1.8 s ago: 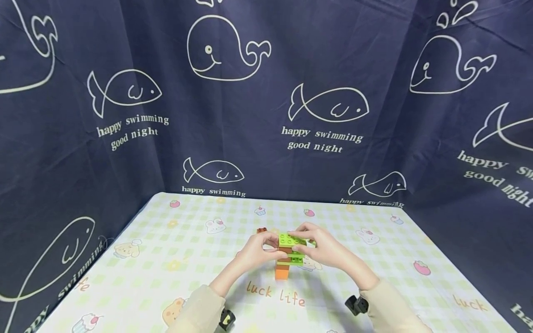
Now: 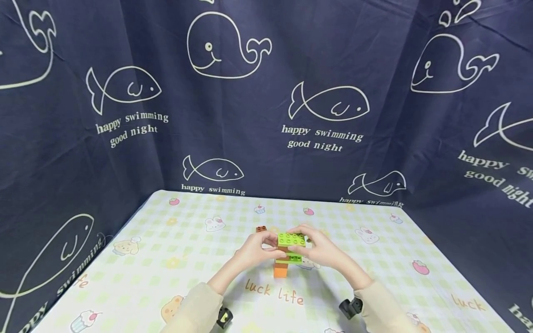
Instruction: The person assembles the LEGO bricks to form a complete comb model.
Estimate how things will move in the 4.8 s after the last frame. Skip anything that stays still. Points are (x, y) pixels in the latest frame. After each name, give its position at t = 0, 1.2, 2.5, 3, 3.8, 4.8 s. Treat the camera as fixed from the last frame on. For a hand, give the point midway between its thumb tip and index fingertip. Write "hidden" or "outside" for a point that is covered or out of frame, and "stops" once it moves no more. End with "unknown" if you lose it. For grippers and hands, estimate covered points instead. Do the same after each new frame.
left hand: (288, 249) (278, 245) (271, 230) (269, 231) (267, 235) (267, 239)

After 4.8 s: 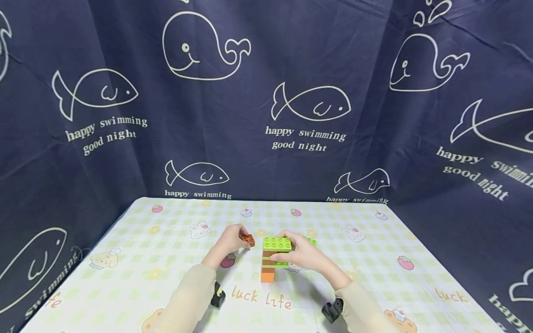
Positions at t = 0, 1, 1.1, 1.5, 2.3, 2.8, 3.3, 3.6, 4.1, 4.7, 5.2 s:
brown square LEGO brick: (247, 240) (247, 236) (247, 236) (250, 235) (256, 227) (262, 226) (266, 229) (268, 232) (270, 237) stops
left hand: (254, 243) (254, 239) (254, 239) (256, 236) (261, 226) (267, 226) (271, 229) (273, 232) (276, 236) stops

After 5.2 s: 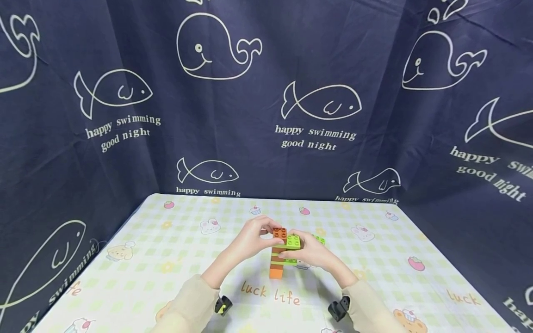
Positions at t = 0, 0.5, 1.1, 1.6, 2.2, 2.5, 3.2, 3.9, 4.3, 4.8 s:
right hand: (286, 250) (285, 250) (285, 250) (285, 249) (286, 249) (291, 249) (304, 246) (314, 232) (316, 230) (318, 229)

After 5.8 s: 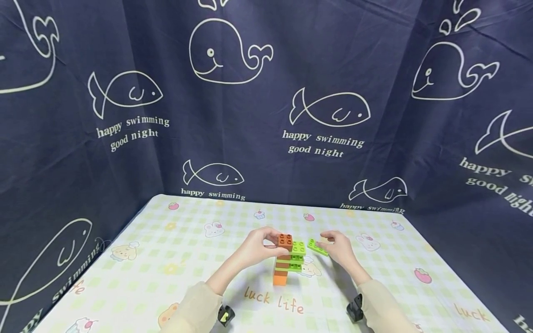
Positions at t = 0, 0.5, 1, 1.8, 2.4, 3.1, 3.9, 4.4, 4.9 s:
lime green LEGO plate: (319, 247) (318, 246) (318, 245) (317, 248) (318, 248) (319, 242) (316, 231) (310, 229) (304, 229)
right hand: (325, 239) (326, 243) (325, 248) (323, 252) (324, 251) (325, 244) (322, 232) (316, 230) (309, 230)

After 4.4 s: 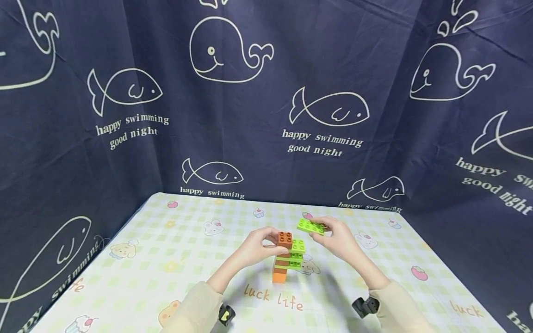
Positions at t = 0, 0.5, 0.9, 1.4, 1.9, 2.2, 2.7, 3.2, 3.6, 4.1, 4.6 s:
lime green LEGO plate: (311, 227) (305, 227) (298, 231) (293, 234) stops
right hand: (315, 228) (308, 228) (302, 232) (297, 235) (296, 236) (296, 237) (295, 240) (294, 240) (295, 236) (300, 238) (304, 238)

